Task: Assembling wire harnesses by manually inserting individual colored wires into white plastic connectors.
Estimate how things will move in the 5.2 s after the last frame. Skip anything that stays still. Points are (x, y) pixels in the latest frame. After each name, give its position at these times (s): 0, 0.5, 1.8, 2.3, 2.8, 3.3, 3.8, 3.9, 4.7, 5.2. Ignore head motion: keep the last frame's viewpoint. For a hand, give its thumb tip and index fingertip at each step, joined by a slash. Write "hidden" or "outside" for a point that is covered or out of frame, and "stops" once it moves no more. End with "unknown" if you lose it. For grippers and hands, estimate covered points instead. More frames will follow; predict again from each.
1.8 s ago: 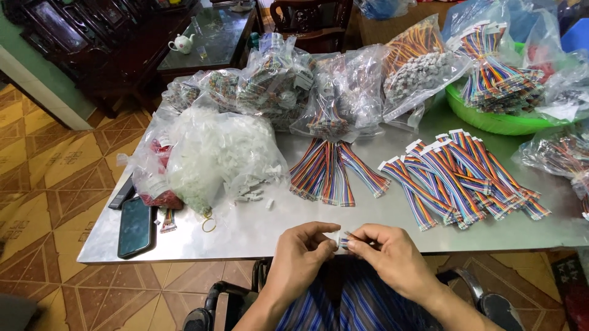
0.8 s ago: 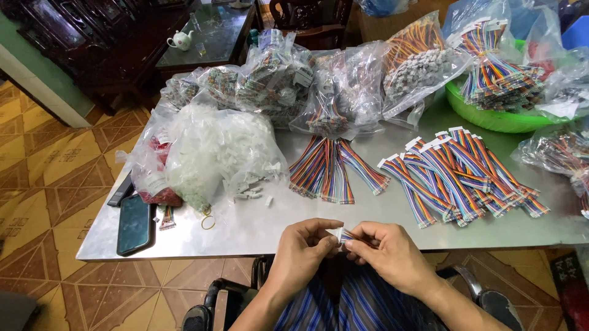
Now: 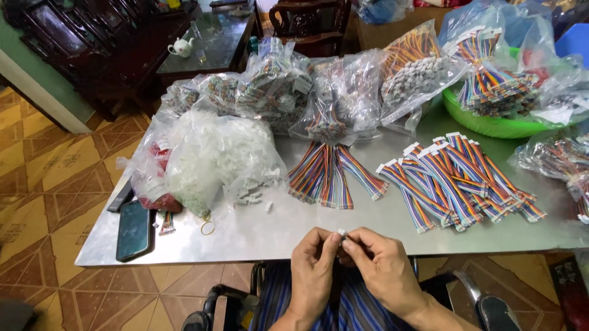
rainbow ribbon cable with white connector: (350, 245) (366, 258) (355, 273) (362, 285) (369, 274) (370, 285) (370, 286) (370, 286) (375, 284) (373, 280)
left hand: (338, 234)/(340, 249) (332, 237)/(338, 235) (344, 262)/(326, 236) (335, 239)/(336, 251) (328, 247)/(332, 241) (331, 243)/(336, 236) (333, 244)/(337, 238) stops
right hand: (343, 244)/(340, 252) (349, 233)/(343, 238) (350, 244)/(357, 252) (339, 254)/(338, 258) (348, 244)/(346, 245) (348, 250)/(344, 254) (349, 248)/(347, 254) (349, 248)/(347, 253) (352, 247)/(350, 254) (348, 249)/(344, 254)

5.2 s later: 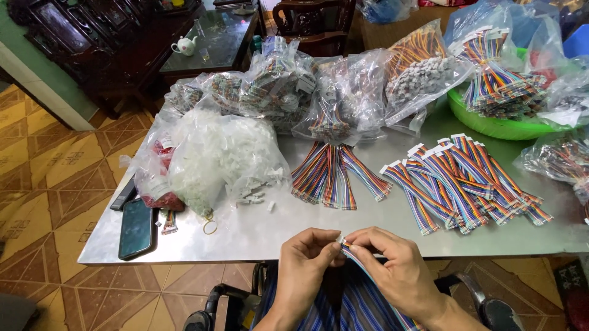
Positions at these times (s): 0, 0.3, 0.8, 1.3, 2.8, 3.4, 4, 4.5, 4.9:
rainbow ribbon cable with white connector: (375, 279) (374, 276) (374, 276) (378, 278) (362, 258) (351, 255) (416, 183) (423, 177) (423, 177)
rainbow ribbon cable: hidden hidden hidden hidden hidden hidden (365, 168) (362, 162) (362, 181)
left hand: (339, 241)/(341, 236) (337, 241)/(340, 234) (338, 241)/(339, 235) (341, 243)/(342, 237) (343, 241)/(345, 237) (337, 240)/(341, 244) (314, 223)/(316, 217) (318, 231)/(322, 231) (319, 231)/(322, 232)
right hand: (351, 248)/(347, 253) (352, 246)/(346, 245) (350, 248)/(346, 250) (354, 243)/(349, 247) (351, 243)/(350, 254) (340, 251)/(335, 256) (404, 185)/(404, 181) (380, 175)/(378, 173) (371, 199)/(359, 201)

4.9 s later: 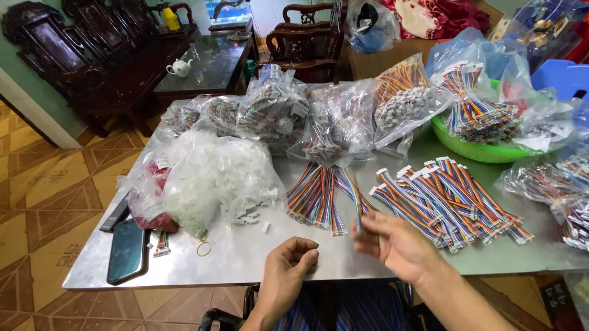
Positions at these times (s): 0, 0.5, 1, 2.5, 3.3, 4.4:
rainbow ribbon cable: (356, 202) (351, 232) (353, 236) (364, 274) (354, 303) (363, 280)
left hand: (315, 251)/(318, 251) (343, 272)/(344, 281) (348, 271)/(348, 281) (342, 311)/(340, 314) (346, 268)/(339, 270) (340, 261)/(334, 271)
right hand: (364, 219)/(353, 221) (342, 267)/(346, 273) (345, 266)/(340, 255) (357, 247)/(361, 248) (337, 275)/(354, 288) (341, 275)/(355, 284)

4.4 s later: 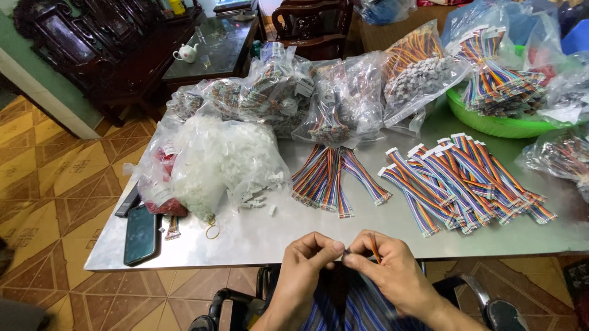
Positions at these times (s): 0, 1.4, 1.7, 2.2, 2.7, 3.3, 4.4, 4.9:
rainbow ribbon cable: (366, 262) (380, 259) (380, 251) (374, 247) (375, 249) (369, 247) stops
small white plastic connector: (272, 210) hidden (311, 220) (339, 235) (339, 237) stops
left hand: (344, 244)/(338, 253) (265, 211)/(267, 212) (306, 220)/(314, 221) (336, 232)/(343, 227) (337, 233)/(343, 229) (341, 240)/(345, 232) stops
right hand: (346, 257)/(360, 266) (356, 242)/(357, 249) (355, 240)/(359, 251) (353, 244)/(350, 249) (351, 246)/(348, 246) (354, 246)/(360, 259) (354, 245)/(353, 254) (352, 244)/(352, 253)

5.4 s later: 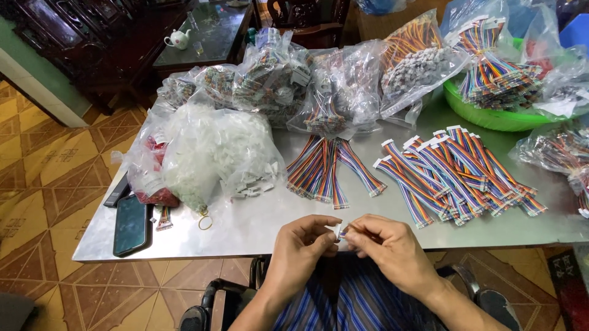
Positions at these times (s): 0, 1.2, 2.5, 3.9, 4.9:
rainbow ribbon cable: (361, 239) (364, 243) (361, 241) (351, 240) (345, 216)
small white plastic connector: (338, 232) (340, 232) (340, 231) (337, 229) (328, 169)
left hand: (337, 233)/(342, 223) (338, 234)/(344, 225) (334, 234)/(342, 226) (333, 225)/(332, 242) (353, 249)/(345, 265)

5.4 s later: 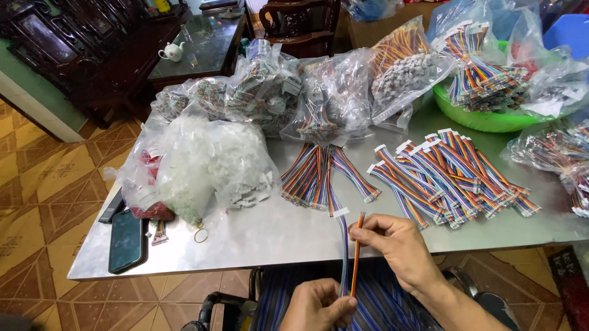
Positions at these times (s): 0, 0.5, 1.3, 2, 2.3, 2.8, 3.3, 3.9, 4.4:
rainbow ribbon cable: (350, 260) (345, 292) (366, 275) (364, 283) (367, 284) (370, 284) (359, 268) (352, 258) (354, 259)
small white plastic connector: (341, 212) (315, 250) (325, 250) (330, 244) stops
left hand: (356, 297)/(345, 309) (346, 248)/(337, 254) (330, 247)/(330, 240) (327, 238)/(326, 233) (329, 237)/(330, 235) (337, 251)/(336, 240) (334, 245)/(333, 237) stops
right hand: (351, 233)/(355, 239) (333, 261)/(352, 271) (343, 243)/(343, 249) (342, 250)/(339, 254) (343, 247)/(342, 253) (346, 248)/(349, 261) (345, 247)/(341, 253) stops

